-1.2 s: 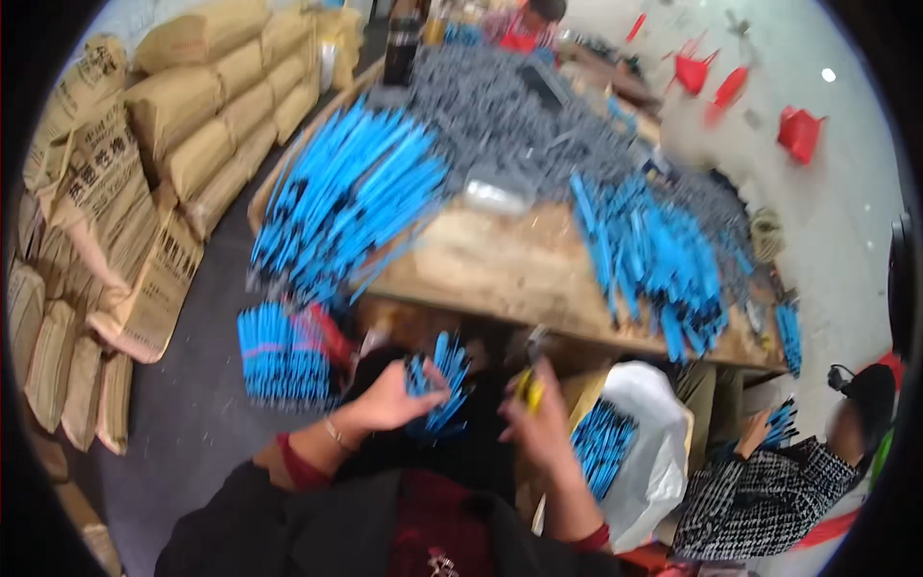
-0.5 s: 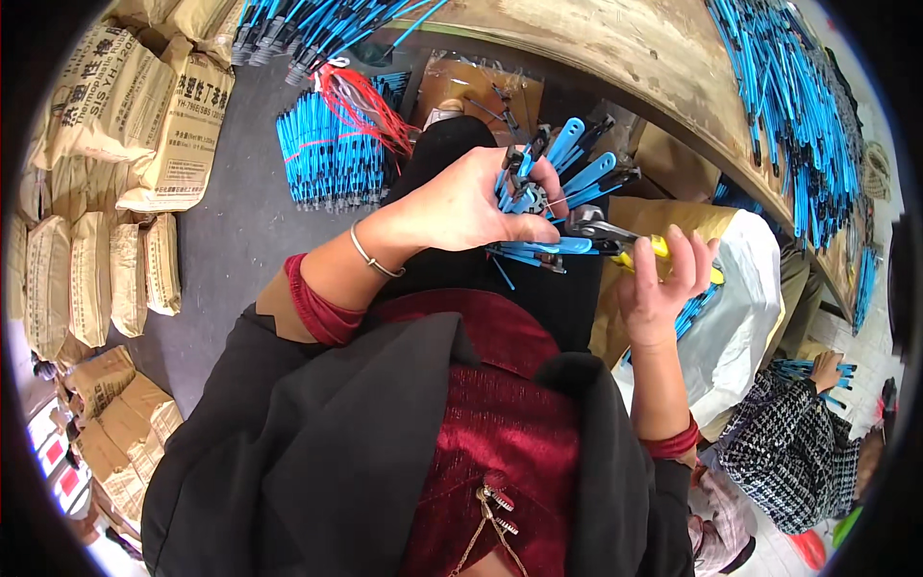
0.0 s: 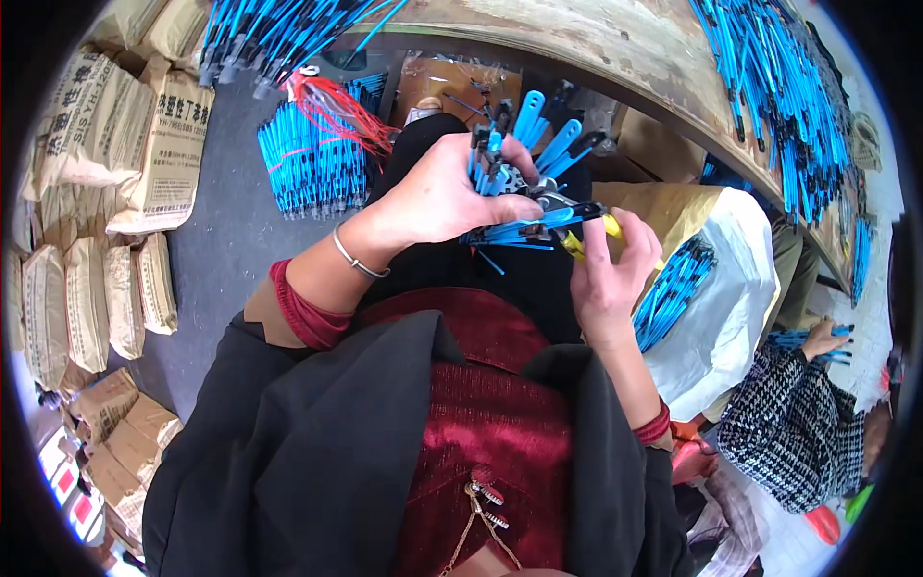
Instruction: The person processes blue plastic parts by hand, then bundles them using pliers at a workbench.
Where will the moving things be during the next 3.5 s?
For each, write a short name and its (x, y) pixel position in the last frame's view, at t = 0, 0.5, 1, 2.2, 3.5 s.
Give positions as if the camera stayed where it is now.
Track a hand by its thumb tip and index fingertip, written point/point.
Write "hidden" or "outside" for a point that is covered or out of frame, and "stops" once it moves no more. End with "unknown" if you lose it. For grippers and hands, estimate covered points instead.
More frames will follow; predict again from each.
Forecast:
bundle of blue plastic parts: (522, 180) (469, 209) (457, 179) (522, 208) (522, 228)
yellow-handled pliers: (580, 224) (545, 279) (525, 236) (577, 261) (580, 262)
left hand: (533, 214)/(528, 182) (497, 253)/(502, 220) (484, 186)/(484, 175) (527, 251)/(534, 218) (524, 273)/(531, 238)
right hand: (594, 242)/(587, 215) (568, 352)/(528, 314) (559, 306)/(531, 257) (591, 302)/(579, 230) (627, 300)/(613, 265)

